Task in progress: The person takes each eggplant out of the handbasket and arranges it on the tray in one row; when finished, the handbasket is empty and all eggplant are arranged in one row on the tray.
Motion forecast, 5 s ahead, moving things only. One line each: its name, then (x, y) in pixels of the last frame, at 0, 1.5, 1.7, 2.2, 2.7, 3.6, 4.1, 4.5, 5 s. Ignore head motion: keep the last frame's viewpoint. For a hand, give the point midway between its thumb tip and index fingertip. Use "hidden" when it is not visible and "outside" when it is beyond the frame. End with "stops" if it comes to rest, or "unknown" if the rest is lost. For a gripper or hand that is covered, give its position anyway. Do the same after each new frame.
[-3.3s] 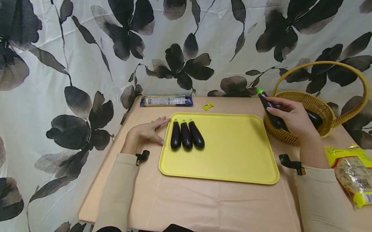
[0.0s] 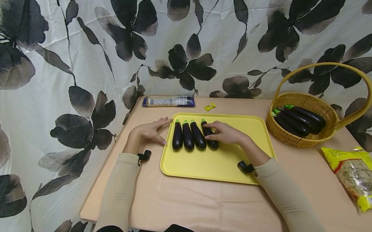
right hand: (204, 132) (239, 106) (250, 103) (270, 99) (280, 104) (282, 115) stops

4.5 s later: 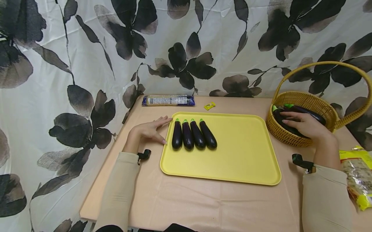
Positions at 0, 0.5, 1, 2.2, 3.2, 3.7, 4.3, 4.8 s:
dark eggplant with green stem: (289, 120) (289, 121) (287, 118) (274, 116) (241, 121) (231, 124) (223, 133) (219, 135)
right hand: (283, 117) (283, 117) (285, 113) (272, 110) (236, 116) (226, 120) (217, 131) (214, 136)

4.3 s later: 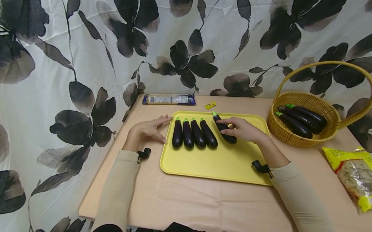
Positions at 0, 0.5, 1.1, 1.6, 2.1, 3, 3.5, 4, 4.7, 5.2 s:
dark eggplant with green stem: (224, 129) (220, 131) (218, 133) stops
right hand: (219, 127) (215, 132) (214, 131) (226, 116) (251, 104) (285, 101) (290, 105) (293, 113) (293, 119) (290, 121)

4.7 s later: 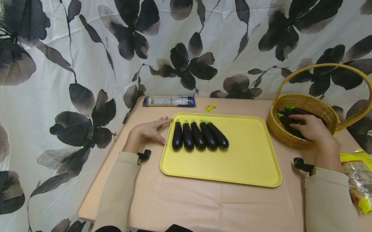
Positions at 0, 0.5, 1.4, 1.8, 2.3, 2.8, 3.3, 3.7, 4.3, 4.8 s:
dark eggplant with green stem: (293, 127) (291, 127) (295, 121) (294, 117) (286, 117) (267, 117) (251, 119) (242, 122) (234, 128) (232, 133)
right hand: (291, 120) (288, 122) (295, 112) (293, 109) (285, 112) (267, 111) (251, 113) (240, 117) (231, 123) (228, 128)

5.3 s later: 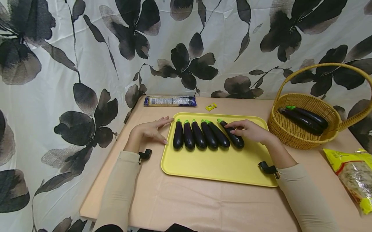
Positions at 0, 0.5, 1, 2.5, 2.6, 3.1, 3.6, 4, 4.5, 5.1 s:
right hand: (228, 130) (227, 131) (230, 126) (282, 100) (284, 101) (290, 107) (294, 114) (293, 114) (296, 107) (294, 107)

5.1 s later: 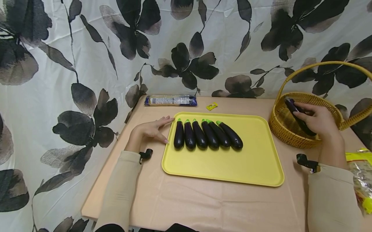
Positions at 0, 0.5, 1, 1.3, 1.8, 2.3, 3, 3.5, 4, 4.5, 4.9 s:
slender eggplant with dark stem: (300, 117) (300, 115) (284, 112) (275, 113) (261, 118) (256, 122) (252, 131) (250, 134) (247, 136) stops
right hand: (295, 106) (295, 105) (282, 103) (272, 104) (255, 110) (250, 114) (242, 125) (241, 128) stops

